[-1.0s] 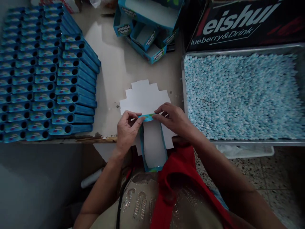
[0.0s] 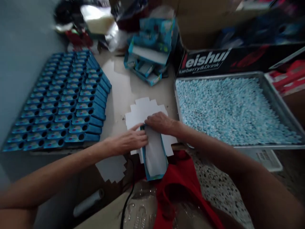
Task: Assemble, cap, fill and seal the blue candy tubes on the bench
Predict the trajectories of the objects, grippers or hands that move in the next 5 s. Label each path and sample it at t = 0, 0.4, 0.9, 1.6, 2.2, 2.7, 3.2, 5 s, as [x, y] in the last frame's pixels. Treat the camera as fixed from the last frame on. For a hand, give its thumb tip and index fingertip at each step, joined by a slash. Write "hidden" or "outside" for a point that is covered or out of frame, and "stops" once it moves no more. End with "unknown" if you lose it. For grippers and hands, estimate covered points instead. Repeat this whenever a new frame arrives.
blue cardboard display tray: [154, 151] [152, 152] [159, 4] [157, 24] stops
blue cardboard display tray: [144, 111] [144, 111] [144, 111] [151, 130] [152, 138] [150, 137] [152, 136] [154, 132]
left hand: [140, 142]/[143, 147] [141, 140]/[143, 142] [139, 111]/[136, 99] [140, 100]/[134, 94] [138, 120]/[137, 109] [139, 119]/[141, 113] [141, 109]/[138, 107] [146, 106]/[148, 106]
right hand: [151, 122]/[150, 125] [152, 123]/[145, 123] outside/[186, 3] [165, 109]/[164, 99] [161, 115]/[155, 112] [155, 112]/[153, 113] [158, 113]/[151, 106] [150, 107]/[150, 105]

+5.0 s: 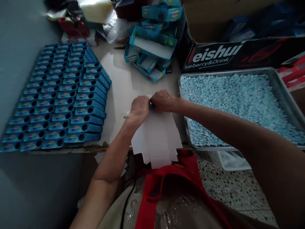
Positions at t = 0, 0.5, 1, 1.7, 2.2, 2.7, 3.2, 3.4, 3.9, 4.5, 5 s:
blue cardboard display tray: [156, 132] [146, 128] [150, 124] [147, 124] [148, 127] [150, 126] [150, 124] [150, 124] [148, 135] [161, 141] [162, 146]
left hand: [148, 105]/[149, 105] [146, 109]/[145, 104] [150, 132]/[146, 138] [152, 138]/[148, 134] [146, 139]/[150, 139] [146, 116]/[146, 119] [141, 135]/[143, 132] [145, 137]/[145, 131] [149, 150]/[144, 151] [151, 121]/[154, 115] [150, 130]/[152, 127]

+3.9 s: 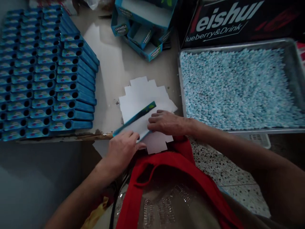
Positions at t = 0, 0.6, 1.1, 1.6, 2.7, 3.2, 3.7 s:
blue cardboard display tray: [142, 121] [155, 129] [159, 134] [159, 134] [158, 137] stops
left hand: [143, 137]/[138, 137] [146, 106]/[149, 100] [144, 116]/[146, 112] [152, 107]/[151, 109] [148, 109]/[149, 109] [148, 110]/[149, 109] [146, 108]/[148, 108]
right hand: [153, 128]/[152, 129] [164, 112]/[163, 101] [167, 115]/[163, 105] [165, 106]/[160, 104] [165, 109]/[157, 105] [155, 110]/[154, 109] [151, 109]/[151, 109]

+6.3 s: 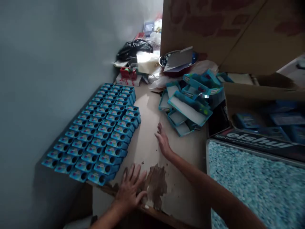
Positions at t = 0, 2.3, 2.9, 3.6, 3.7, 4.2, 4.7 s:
round metal bowl of blue caps: [178, 65] [148, 132] [171, 148] [174, 154] stops
handful of blue caps: hidden hidden hidden [163, 143] [163, 144] [169, 144] [164, 150]
left hand: [142, 190]/[147, 173] [125, 141]/[120, 142] [148, 158]/[143, 158] unknown
right hand: [157, 134]/[160, 123] [228, 114]/[219, 126] [190, 143]/[188, 137] [163, 142]/[160, 140] [163, 141]/[160, 141] [184, 136]/[180, 136] [184, 141]/[182, 141]

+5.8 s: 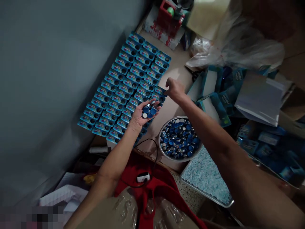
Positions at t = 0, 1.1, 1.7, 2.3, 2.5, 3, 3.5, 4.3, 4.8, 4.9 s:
handful of blue caps: [149, 111] [146, 106] [140, 108] [140, 111] [141, 113] [137, 112] [137, 115] [142, 119] [135, 119] [137, 118]
left hand: [149, 101]/[155, 99] [144, 96]/[151, 94] [140, 99]/[147, 96] [139, 101]/[146, 99] [140, 103]/[147, 101] [135, 102]/[142, 99] [133, 105]/[140, 102] [141, 110]/[148, 107] [132, 108]/[139, 106] [133, 109]/[140, 106]
right hand: [162, 88]/[165, 87] [163, 97]/[162, 92] [163, 104]/[162, 104] [156, 104]/[152, 99] [148, 114]/[144, 110] [158, 110]/[156, 110] [155, 109]/[152, 106] [149, 115]/[147, 116] [155, 114]/[154, 113] [154, 113]/[154, 110]

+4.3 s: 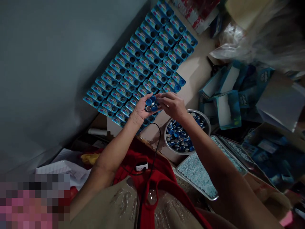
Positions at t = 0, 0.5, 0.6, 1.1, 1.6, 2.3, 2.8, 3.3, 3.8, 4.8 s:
handful of blue caps: [152, 104] [145, 102] [147, 102] [147, 105] [140, 107] [144, 106] [139, 103] [140, 107] [136, 109] [131, 112]
left hand: [153, 94]/[160, 93] [144, 91]/[152, 89] [145, 91]/[153, 90] [146, 95]/[154, 93] [138, 96]/[146, 92] [141, 97]/[149, 93] [136, 93]/[143, 89] [138, 98]/[146, 94] [133, 99]/[139, 95] [127, 103]/[134, 99]
right hand: [162, 100]/[158, 102] [165, 101]/[164, 101] [165, 101]/[165, 98] [154, 102]/[152, 102] [161, 107]/[161, 106] [155, 106]/[152, 103] [157, 111]/[156, 108] [144, 111]/[143, 114] [154, 118]/[154, 118] [151, 123]/[149, 123]

